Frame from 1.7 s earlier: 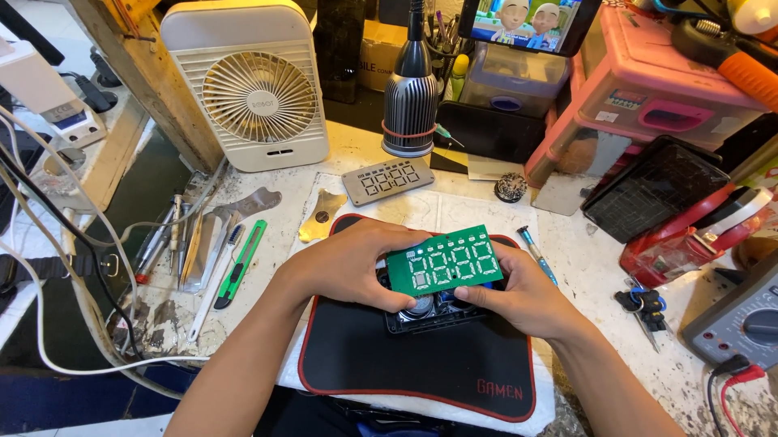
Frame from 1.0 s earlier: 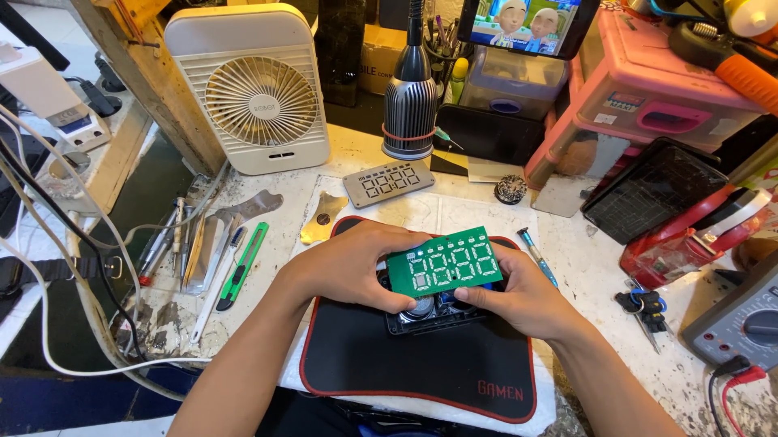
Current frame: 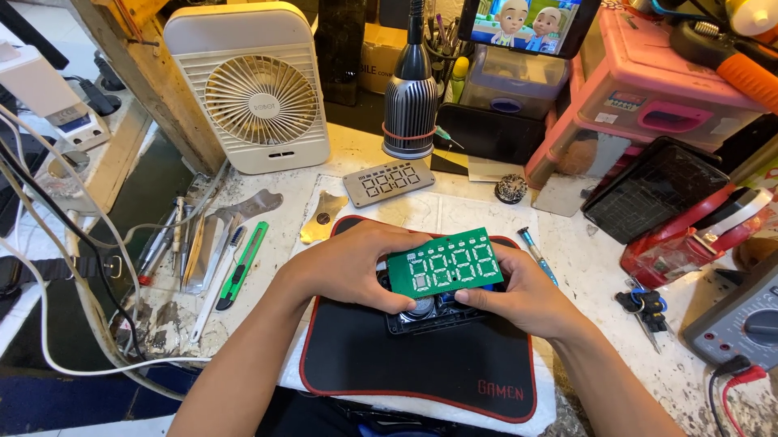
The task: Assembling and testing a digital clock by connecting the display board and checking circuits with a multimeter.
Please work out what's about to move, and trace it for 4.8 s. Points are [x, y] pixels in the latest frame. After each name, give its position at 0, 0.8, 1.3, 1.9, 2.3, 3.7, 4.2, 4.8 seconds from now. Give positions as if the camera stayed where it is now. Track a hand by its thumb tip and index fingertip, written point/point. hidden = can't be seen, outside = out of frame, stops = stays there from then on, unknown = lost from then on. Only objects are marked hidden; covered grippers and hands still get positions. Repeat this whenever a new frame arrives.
right hand: [455, 302]/[447, 269] [454, 301]/[448, 269] [455, 301]/[447, 267] [458, 300]/[447, 269] [456, 285]/[449, 269] stops

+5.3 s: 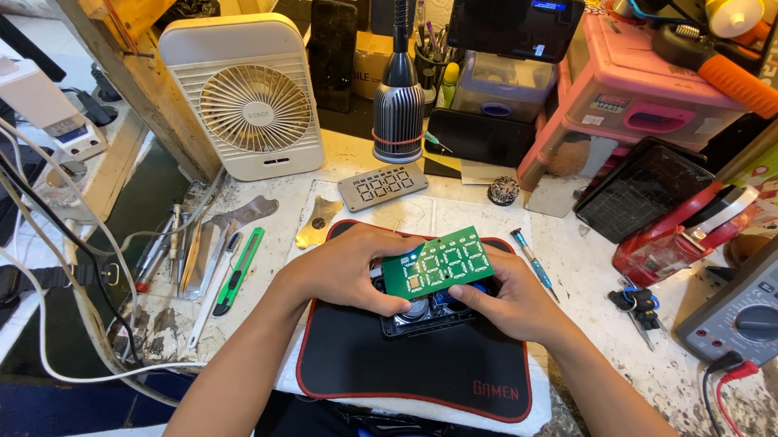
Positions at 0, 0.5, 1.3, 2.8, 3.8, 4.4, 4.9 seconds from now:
green clock display circuit board: [436, 263] [438, 264] [434, 257] [425, 247] [427, 251] stops
left hand: [409, 308]/[428, 240] [409, 309]/[428, 239] [406, 298]/[420, 229] [402, 230]/[406, 265] [419, 238]/[419, 275] [414, 242]/[414, 278] [410, 240]/[395, 279]
right hand: [449, 288]/[437, 272] [450, 287]/[437, 272] [450, 286]/[440, 258] [439, 260]/[435, 253] [435, 256]/[437, 260] [437, 264]/[439, 268] [458, 273]/[456, 271]

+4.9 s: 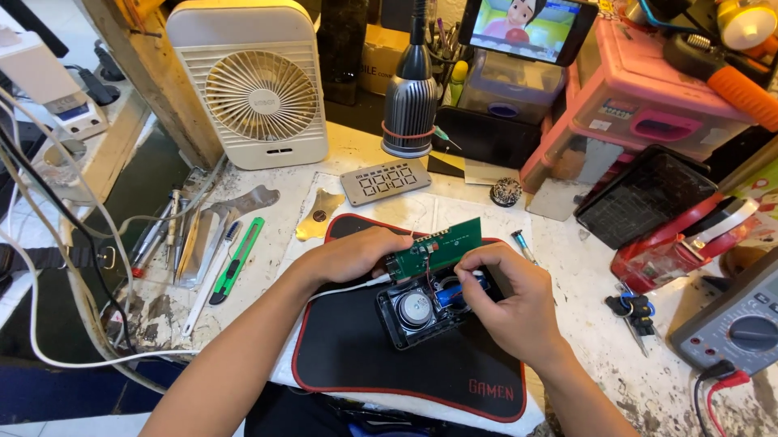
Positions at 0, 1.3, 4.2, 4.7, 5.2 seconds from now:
green clock display circuit board: [434, 249] [445, 261] stops
left hand: [413, 237]/[396, 274] [420, 274]/[423, 263] [448, 281]/[456, 281] [445, 276]/[449, 276] [437, 282]/[444, 279]

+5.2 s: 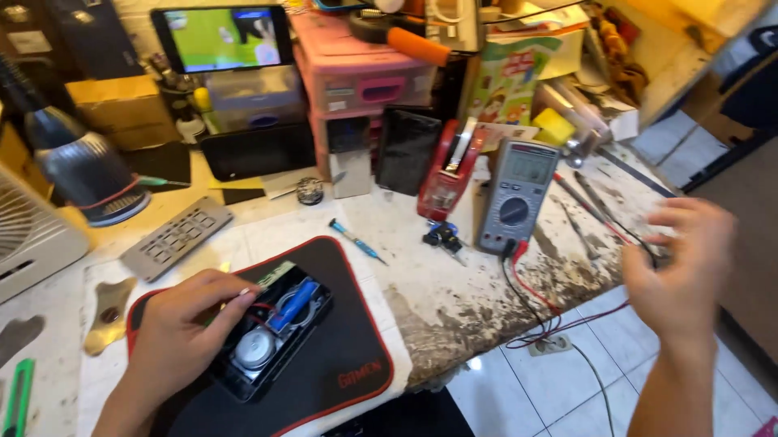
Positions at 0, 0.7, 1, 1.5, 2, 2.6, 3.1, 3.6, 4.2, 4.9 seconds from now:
pair of red and black multimeter probes: [596, 208] [597, 212] [576, 217] [536, 226] [475, 241] [296, 287] stops
left hand: [247, 301]/[256, 293] [247, 301]/[252, 293] [280, 287]/[290, 282] [248, 296]/[257, 279] [232, 279]/[242, 271] [231, 282]/[241, 276] stops
right hand: [635, 247]/[644, 224] [656, 241]/[658, 240] [613, 195]/[623, 184] unknown

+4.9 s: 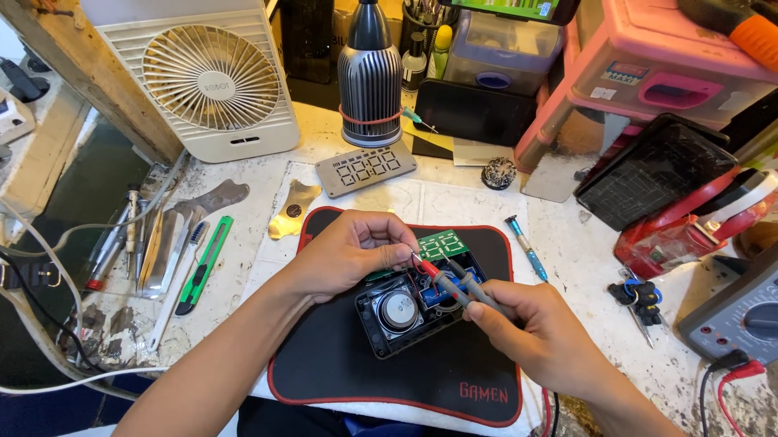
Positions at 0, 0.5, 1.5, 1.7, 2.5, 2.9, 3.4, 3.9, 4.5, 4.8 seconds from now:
pair of red and black multimeter probes: [466, 291] [457, 285] [458, 289] [454, 289] [449, 286] [447, 287] [434, 298] [444, 285] [455, 283] [457, 283]
left hand: [414, 254]/[418, 252] [406, 251]/[401, 251] [402, 253]/[397, 248] [404, 253]/[397, 251] [406, 255]/[404, 256] [406, 254]/[406, 253] [411, 247]/[408, 244] [419, 240]/[426, 239] [432, 285]/[446, 218] [436, 301]/[445, 220]
right hand: [471, 307]/[484, 338] [466, 302]/[463, 326] [464, 305]/[470, 293] [460, 307]/[465, 292] [456, 302]/[462, 287] [453, 304]/[450, 292] [428, 307]/[461, 334] [434, 284]/[436, 285] [440, 278]/[448, 301] [443, 280]/[448, 298]

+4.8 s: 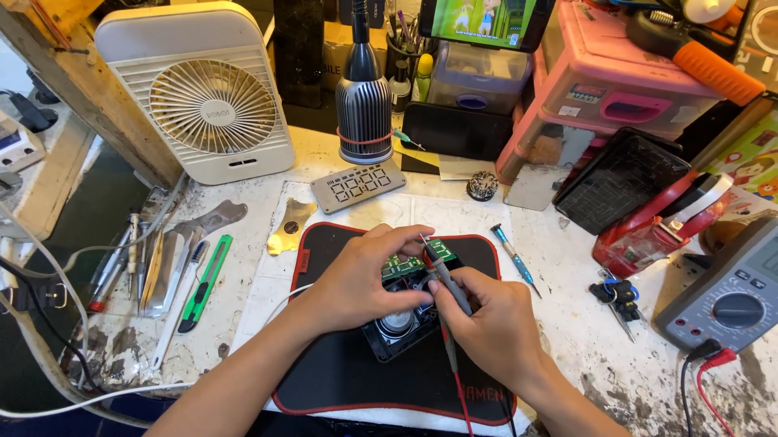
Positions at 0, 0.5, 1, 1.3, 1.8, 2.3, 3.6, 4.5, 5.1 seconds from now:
pair of red and black multimeter probes: [446, 289] [449, 289] [452, 288] [453, 289] [452, 290] [454, 289] [456, 290] [462, 293] [465, 293]
left hand: [428, 307]/[433, 232] [435, 296]/[431, 231] [429, 279]/[433, 231] [430, 279]/[434, 234] [432, 284]/[444, 238] [433, 280]/[435, 236] [434, 282]/[436, 240] [427, 287]/[429, 244] [426, 288]/[430, 244]
right hand: [434, 287]/[439, 304] [438, 284]/[451, 312] [439, 285]/[445, 310] [440, 285]/[453, 315] [442, 285]/[447, 312] [444, 289]/[445, 312] [458, 288]/[431, 269] [458, 282]/[456, 304] [463, 284]/[457, 303]

